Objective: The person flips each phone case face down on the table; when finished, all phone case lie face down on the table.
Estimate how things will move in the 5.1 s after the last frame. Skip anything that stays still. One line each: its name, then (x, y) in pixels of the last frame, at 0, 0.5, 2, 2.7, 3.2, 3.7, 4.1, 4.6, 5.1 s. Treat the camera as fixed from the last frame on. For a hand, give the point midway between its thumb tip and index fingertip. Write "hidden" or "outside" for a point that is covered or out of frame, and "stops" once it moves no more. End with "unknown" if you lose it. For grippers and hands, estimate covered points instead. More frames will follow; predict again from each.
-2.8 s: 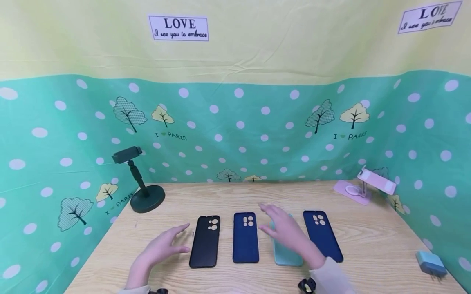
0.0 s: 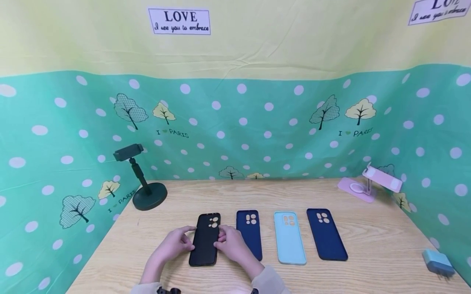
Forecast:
black phone case: (205, 239) (206, 238) (215, 238) stops
left hand: (191, 241) (192, 241) (207, 245) (208, 243) (206, 240) (209, 243) (209, 240) (201, 230) (203, 228)
right hand: (213, 237) (213, 235) (215, 231) (214, 230) (213, 231) (210, 230) (209, 230) stops

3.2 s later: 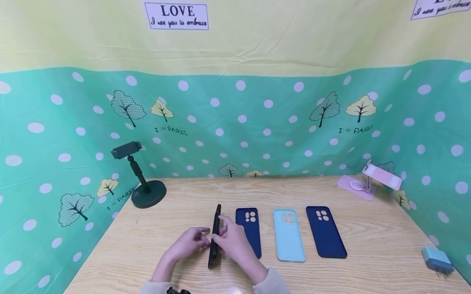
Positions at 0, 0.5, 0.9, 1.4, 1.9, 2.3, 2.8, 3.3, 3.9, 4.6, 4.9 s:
left hand: (205, 238) (208, 241) (208, 238) (200, 228) (202, 226) (202, 226) (202, 227) (199, 228) (195, 227) (194, 229) (194, 232)

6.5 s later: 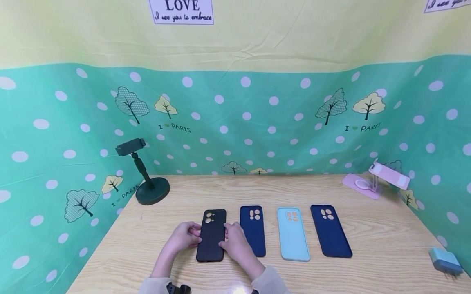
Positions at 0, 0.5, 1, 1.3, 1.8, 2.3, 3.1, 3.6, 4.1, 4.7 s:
left hand: (197, 238) (196, 234) (212, 226) (223, 224) (231, 220) (236, 223) (236, 228) (236, 228) (238, 229) (243, 230)
right hand: (218, 236) (221, 232) (240, 221) (249, 221) (259, 224) (259, 226) (259, 227) (259, 227) (260, 224) (267, 221)

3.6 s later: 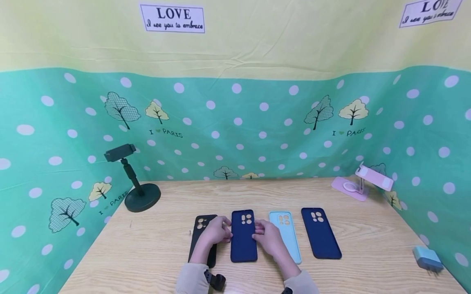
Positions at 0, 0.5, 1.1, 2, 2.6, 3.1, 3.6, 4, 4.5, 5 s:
navy blue phone case: (244, 236) (246, 235) (253, 233) (262, 232) (260, 232) (255, 233) (253, 232) (252, 232) (249, 232) (246, 232)
left hand: (228, 233) (230, 233) (235, 235) (238, 232) (248, 230) (248, 230) (250, 227) (250, 227) (247, 228) (242, 228)
right hand: (251, 231) (252, 228) (258, 225) (266, 221) (260, 222) (256, 221) (253, 223) (252, 224) (250, 226) (247, 230)

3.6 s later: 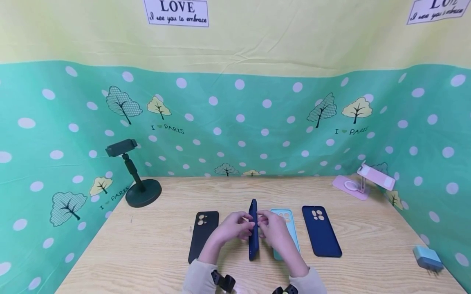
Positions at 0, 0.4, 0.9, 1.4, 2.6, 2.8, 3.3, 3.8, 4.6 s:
navy blue phone case: (254, 229) (253, 230) (250, 229) (247, 229) (244, 232) (244, 232) (244, 235) stops
left hand: (251, 224) (251, 224) (248, 225) (243, 225) (231, 232) (230, 232) (229, 236) (229, 237) (263, 230)
right hand: (255, 220) (253, 221) (251, 224) (248, 227) (250, 231) (251, 232) (251, 233) (250, 233) (288, 221)

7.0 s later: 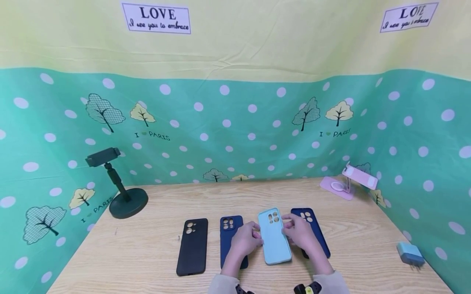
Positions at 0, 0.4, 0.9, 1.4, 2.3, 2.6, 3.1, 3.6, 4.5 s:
light blue phone case: (274, 237) (279, 235) (286, 235) (282, 236) (279, 236) (279, 235) (279, 235) (277, 235) (274, 235)
left hand: (259, 238) (260, 238) (261, 237) (261, 237) (270, 244) (272, 244) (273, 245) (268, 234) (266, 228)
right hand: (281, 226) (284, 223) (289, 221) (284, 222) (277, 222) (276, 221) (273, 221) (272, 222) (267, 222)

